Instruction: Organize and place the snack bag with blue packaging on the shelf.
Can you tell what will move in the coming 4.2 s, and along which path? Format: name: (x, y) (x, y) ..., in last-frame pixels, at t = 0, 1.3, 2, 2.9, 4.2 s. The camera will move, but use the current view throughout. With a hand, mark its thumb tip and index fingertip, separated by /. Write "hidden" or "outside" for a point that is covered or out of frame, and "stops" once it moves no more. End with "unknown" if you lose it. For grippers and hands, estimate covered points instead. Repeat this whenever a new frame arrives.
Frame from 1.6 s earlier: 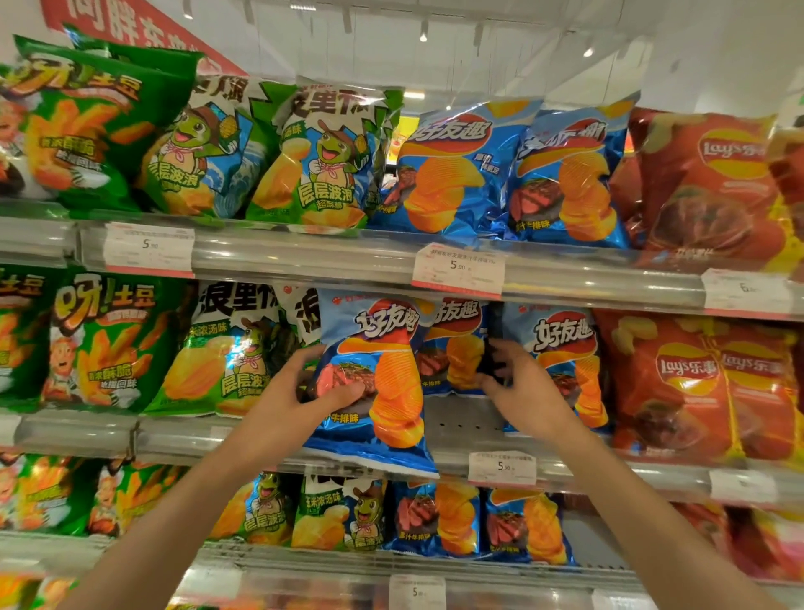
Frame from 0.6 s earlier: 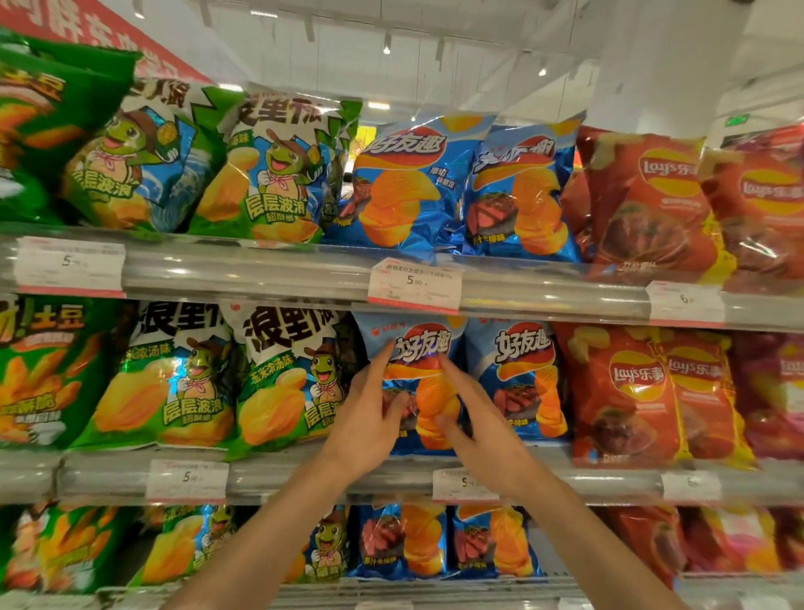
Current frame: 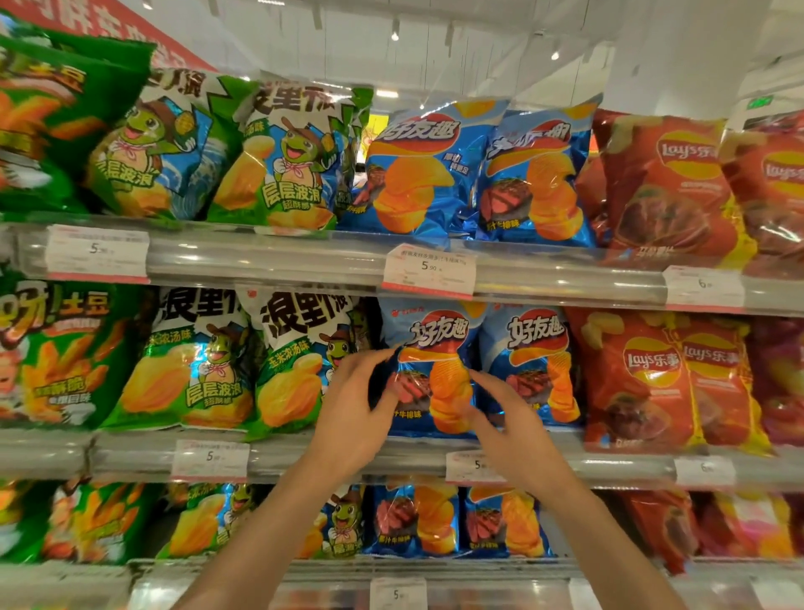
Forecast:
left hand: (398, 380)/(394, 345) (537, 346)/(495, 317) (540, 339)/(499, 303) (524, 333)/(497, 300) (476, 391)/(477, 371)
right hand: (462, 404)/(467, 367) (584, 362)/(570, 337) (553, 349)/(559, 317) (545, 345)/(563, 311) (593, 420)/(579, 407)

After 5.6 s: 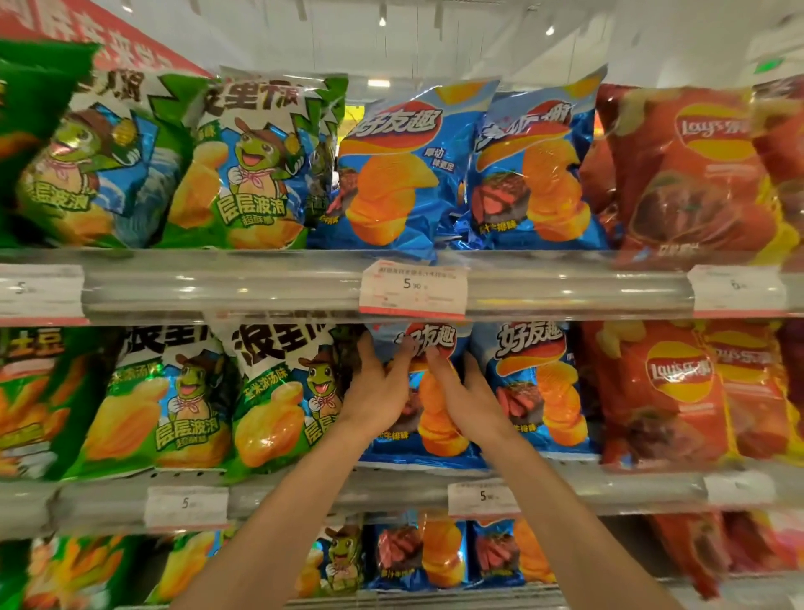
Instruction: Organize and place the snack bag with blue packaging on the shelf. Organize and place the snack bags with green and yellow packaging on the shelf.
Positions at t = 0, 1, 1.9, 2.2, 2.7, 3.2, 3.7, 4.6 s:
left hand: (409, 340)/(374, 324) (395, 355)/(382, 322) (404, 350)/(382, 340) (398, 346)/(363, 328) (460, 404)/(405, 331) (458, 392)/(399, 331) (378, 449)/(359, 407) (183, 423)/(179, 374)
right hand: (433, 344)/(453, 338) (447, 339)/(461, 334) (444, 354)/(467, 346) (444, 349)/(457, 346) (492, 399)/(525, 353) (500, 407)/(531, 355) (524, 468)/(525, 436) (299, 444)/(313, 425)

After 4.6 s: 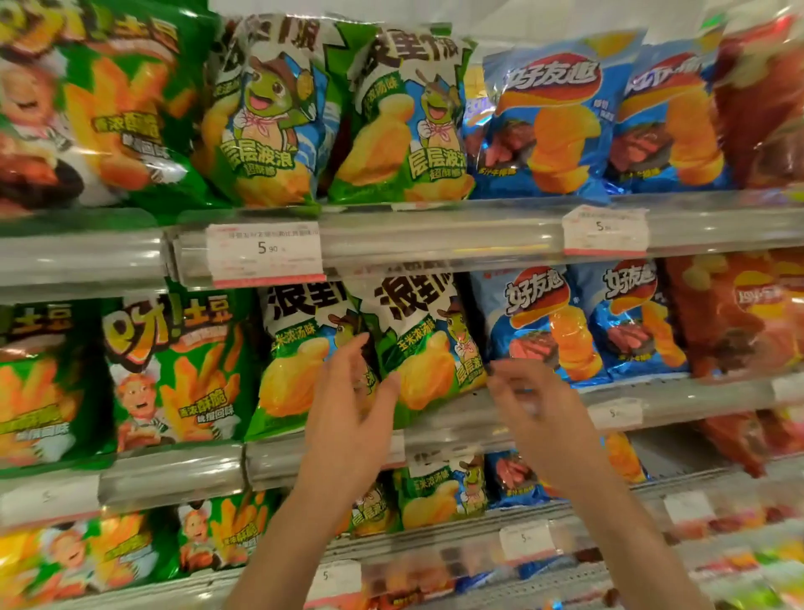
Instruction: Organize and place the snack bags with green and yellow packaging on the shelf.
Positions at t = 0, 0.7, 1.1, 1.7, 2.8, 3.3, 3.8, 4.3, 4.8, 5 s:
green turtle snack bag: (423, 340) (437, 339) (439, 339) (433, 339) (434, 336) (436, 337) (444, 339) stops
left hand: (396, 371)/(371, 330) (429, 308)/(389, 275) (428, 308)/(393, 272) (421, 305)/(392, 296) (421, 297)/(388, 296) (410, 302)/(397, 303) (417, 344)/(391, 310) (350, 432)/(355, 412) (271, 381)/(268, 344) (295, 349)/(274, 307)
right hand: (492, 382)/(490, 367) (469, 316)/(477, 281) (473, 317)/(478, 275) (464, 307)/(466, 311) (463, 292)/(457, 308) (468, 303)/(463, 303) (490, 351)/(493, 325) (515, 452)/(502, 442) (397, 409)/(391, 394) (341, 343)/(358, 315)

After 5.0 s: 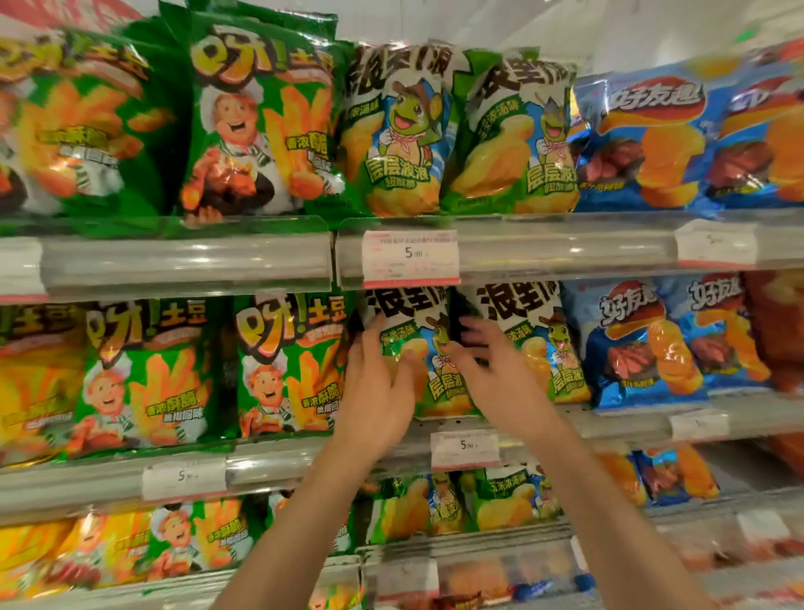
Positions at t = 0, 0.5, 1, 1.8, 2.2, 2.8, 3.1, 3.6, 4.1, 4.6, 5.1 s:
left hand: (409, 348)/(385, 309) (402, 318)/(383, 284) (406, 320)/(361, 305) (403, 319)/(381, 286) (403, 321)/(388, 287) (402, 391)/(396, 367) (365, 480)/(362, 461) (246, 465)/(257, 448) (242, 357)/(229, 312) (272, 330)/(227, 295) (257, 324)/(231, 295)
right hand: (449, 344)/(458, 318) (444, 331)/(455, 287) (448, 321)/(457, 309) (446, 313)/(466, 302) (446, 331)/(462, 303) (482, 404)/(473, 377) (492, 489)/(485, 470) (383, 498)/(383, 479) (303, 353)/(330, 303) (304, 332)/(355, 282) (312, 314)/(354, 304)

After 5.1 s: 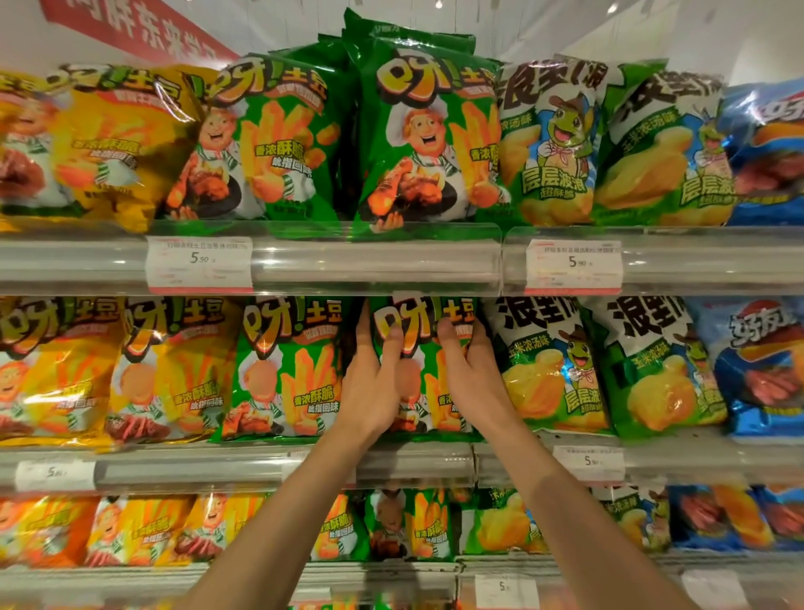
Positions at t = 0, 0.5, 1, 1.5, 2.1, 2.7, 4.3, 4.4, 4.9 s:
green chef potato-stick bag: (286, 367) (286, 367) (286, 367) (286, 367) (294, 363) (304, 365) (296, 367) (294, 367) (282, 366)
left hand: (396, 324)/(363, 296) (395, 341)/(353, 306) (363, 473)/(363, 449) (250, 468)/(264, 457) (250, 337)/(245, 296) (269, 340)/(283, 320) (263, 333)/(258, 300) (259, 344)/(247, 306) (172, 486)/(188, 450)
right hand: (448, 317)/(472, 310) (448, 334)/(463, 317) (479, 482)/(468, 461) (352, 503)/(356, 484) (291, 336)/(318, 293) (303, 340)/(323, 294) (309, 338)/(336, 302) (308, 344)/(347, 308) (303, 516)/(300, 485)

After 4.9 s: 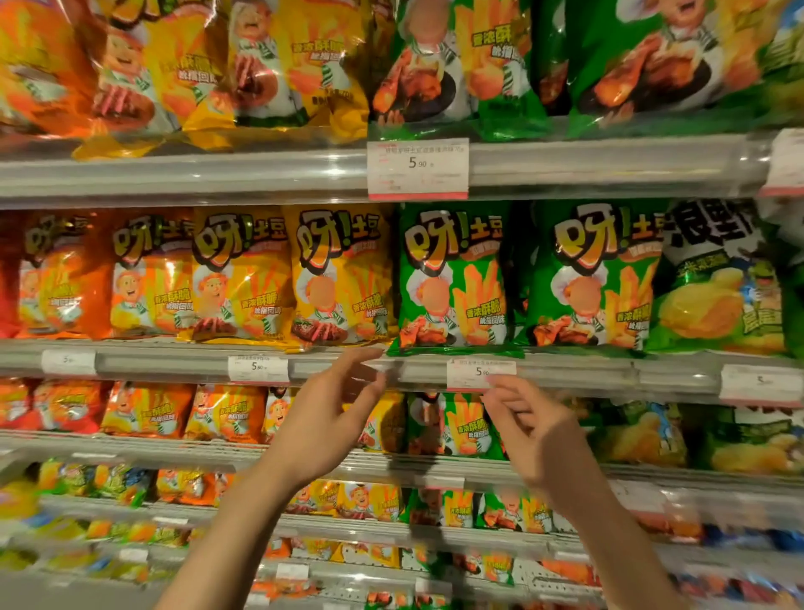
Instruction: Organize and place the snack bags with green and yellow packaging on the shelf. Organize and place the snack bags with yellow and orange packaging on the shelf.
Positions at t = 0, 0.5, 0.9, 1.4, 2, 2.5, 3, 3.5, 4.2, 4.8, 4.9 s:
yellow chef potato-stick bag: (342, 274) (342, 274) (342, 274) (348, 281) (350, 281) (346, 283) (341, 281) (331, 279) (295, 277) stops
left hand: (385, 376)/(387, 349) (274, 357)/(283, 337) (276, 287)/(268, 244) (320, 249)/(316, 225) (316, 250)/(303, 249) (315, 247)/(303, 246) (326, 261)/(338, 246) (308, 292)/(307, 256) (177, 358)/(186, 343) (187, 272)/(191, 243) (195, 255)/(203, 234)
right hand: (489, 409)/(484, 383) (405, 392)/(404, 377) (333, 284)/(353, 252) (359, 262)/(386, 215) (359, 249)/(397, 251) (358, 245)/(404, 247) (350, 263)/(374, 231) (348, 286)/(363, 248) (286, 408)/(283, 398) (215, 270)/(239, 238) (221, 266)/(257, 235)

